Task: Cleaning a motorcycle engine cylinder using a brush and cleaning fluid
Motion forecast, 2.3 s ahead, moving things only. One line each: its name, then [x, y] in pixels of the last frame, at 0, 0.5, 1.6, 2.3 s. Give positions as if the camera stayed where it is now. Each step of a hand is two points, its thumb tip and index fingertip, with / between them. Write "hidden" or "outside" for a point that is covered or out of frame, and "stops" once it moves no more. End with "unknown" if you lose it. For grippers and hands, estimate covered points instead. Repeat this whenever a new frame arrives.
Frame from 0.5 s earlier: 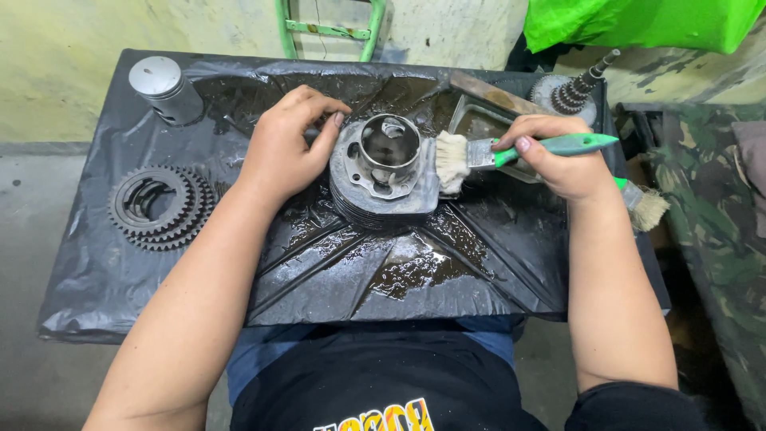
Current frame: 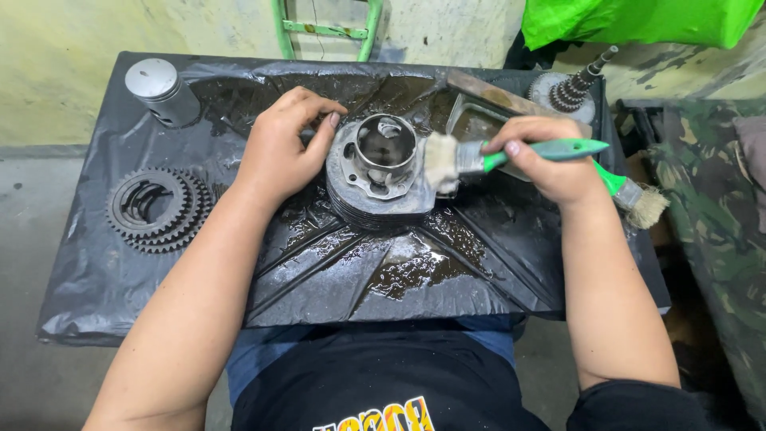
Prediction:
green-handled paintbrush: [515, 154] [508, 174] [520, 164] [512, 162]
right hand: [503, 146]/[488, 153] [497, 161]/[483, 174] [509, 146]/[492, 161] [503, 144]/[485, 159]

